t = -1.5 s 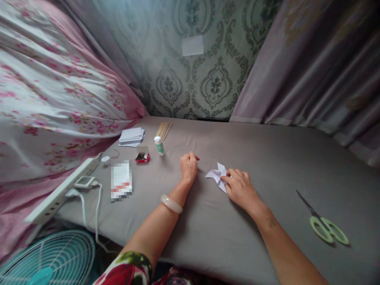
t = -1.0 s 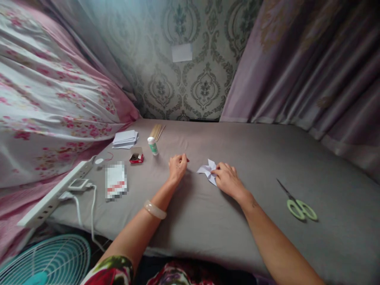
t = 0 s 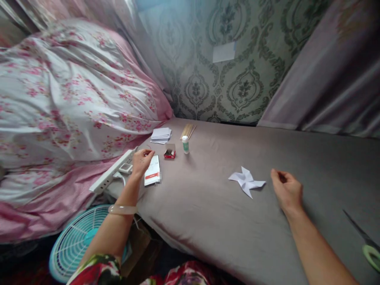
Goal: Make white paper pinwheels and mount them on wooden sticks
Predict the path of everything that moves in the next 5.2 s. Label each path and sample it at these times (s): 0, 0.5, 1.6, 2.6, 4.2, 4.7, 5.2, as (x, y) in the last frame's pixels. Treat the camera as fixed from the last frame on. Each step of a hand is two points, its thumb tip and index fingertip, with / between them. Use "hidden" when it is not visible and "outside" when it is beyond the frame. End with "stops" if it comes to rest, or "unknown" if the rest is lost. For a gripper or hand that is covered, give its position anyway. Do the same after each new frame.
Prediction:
small metal pin: hidden hidden hidden hidden (242, 174) (262, 167) (263, 167)
left hand: (154, 151)/(154, 153) (167, 151)/(168, 152) (169, 154)/(170, 156) (172, 147)/(172, 150) unknown
right hand: (272, 170)/(273, 174) (273, 171)/(273, 175) (271, 171)/(271, 175) (270, 171)/(270, 175) (244, 173)/(243, 176) (262, 167)/(261, 168) (262, 177)/(265, 179)

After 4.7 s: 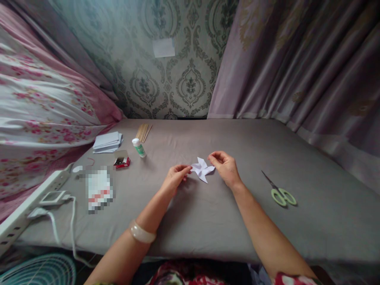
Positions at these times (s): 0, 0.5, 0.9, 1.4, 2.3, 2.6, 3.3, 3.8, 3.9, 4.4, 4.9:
white paper pinwheel: (202, 169) (202, 169) (203, 167) (203, 166) (199, 157) stops
small metal pin: (209, 157) (210, 157) (210, 157) (211, 156) (201, 161) (201, 160) (202, 160) (202, 159) (202, 159) hidden hidden
left hand: (192, 168)/(192, 169) (196, 162)/(193, 166) (197, 164)/(195, 166) (203, 164)/(201, 164) (199, 158)/(198, 159) stops
right hand: (208, 157)/(209, 158) (212, 165)/(215, 165) (210, 163)/(210, 163) (211, 157)/(211, 158) (202, 160)/(201, 161) (203, 160)/(202, 161) (203, 160)/(203, 160) (203, 160)/(203, 159) (203, 160)/(203, 159) (203, 159)/(203, 160) (203, 159)/(206, 161)

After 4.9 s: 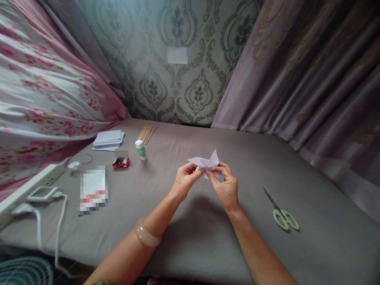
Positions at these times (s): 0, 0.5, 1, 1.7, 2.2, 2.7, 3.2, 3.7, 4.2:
right hand: (208, 171)/(210, 172) (208, 170)/(216, 161) (207, 171)/(207, 170) (206, 171)/(204, 169) (205, 172)/(204, 172) (205, 172)/(204, 171) (204, 173)/(204, 171) (209, 169)/(205, 172) (210, 170)/(209, 167)

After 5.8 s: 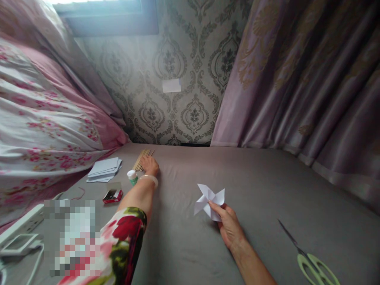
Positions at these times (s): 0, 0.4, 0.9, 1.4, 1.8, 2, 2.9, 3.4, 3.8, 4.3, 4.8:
white paper pinwheel: (209, 201) (209, 201) (208, 201) (209, 202) (209, 202) (209, 203) (209, 203) (208, 202) (209, 200) (217, 196) (222, 198)
bunch of wooden sticks: (142, 158) (144, 158) (148, 156) (153, 161) (159, 165) (157, 165) (150, 168) stops
single wooden stick: hidden hidden hidden hidden hidden hidden (155, 163) (163, 160) (178, 181) (186, 199) (187, 204)
small metal pin: (208, 201) (208, 201) (208, 201) (208, 202) (209, 202) (208, 203) (208, 203) (207, 202) (209, 200) (217, 197) (221, 199)
right hand: (209, 201)/(209, 199) (209, 201)/(208, 199) (209, 201)/(207, 199) (209, 202)/(208, 200) (208, 203)/(208, 200) (208, 203)/(208, 200) (208, 203)/(208, 200) (207, 203)/(207, 200) (209, 203)/(209, 199) (217, 199)/(216, 196) (221, 201)/(219, 195)

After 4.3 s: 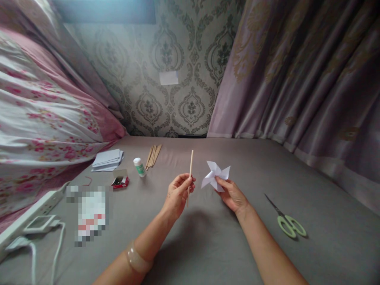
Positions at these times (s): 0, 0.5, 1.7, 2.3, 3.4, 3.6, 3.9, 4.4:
white paper pinwheel: (216, 176) (219, 175) (218, 177) (211, 192) (215, 191) stops
single wooden stick: (190, 177) (191, 181) (193, 189) (197, 187) (204, 190) stops
left hand: (194, 178)/(191, 177) (194, 178)/(195, 175) (199, 184)/(197, 175) (203, 188)/(204, 178) (202, 194)/(209, 187) (203, 195)/(210, 189) stops
right hand: (216, 177)/(214, 176) (219, 177)/(217, 175) (218, 179)/(215, 176) (216, 191)/(214, 191) (221, 193)/(220, 190) stops

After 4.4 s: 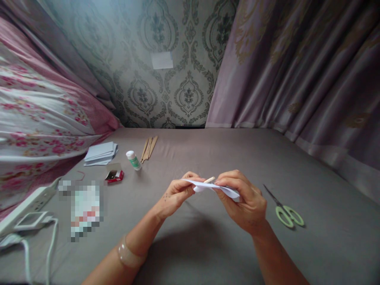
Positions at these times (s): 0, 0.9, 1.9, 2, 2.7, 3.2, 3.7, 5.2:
white paper pinwheel: (211, 186) (210, 172) (202, 155) (201, 155) (205, 160) (201, 164) (198, 165) (185, 149)
single wooden stick: (201, 185) hidden hidden hidden hidden hidden hidden (187, 181)
left hand: (196, 190)/(205, 185) (197, 185)/(204, 176) (202, 159)/(204, 156) (202, 159)/(203, 156) (207, 164)/(207, 161) (202, 167)/(205, 168) (201, 168)/(203, 168) (185, 149)/(183, 151)
right hand: (217, 188)/(215, 187) (211, 175)/(210, 173) (200, 158)/(201, 154) (199, 158)/(200, 154) (208, 165)/(213, 168) (206, 168)/(212, 172) (203, 168)/(205, 173) (189, 184)/(188, 181)

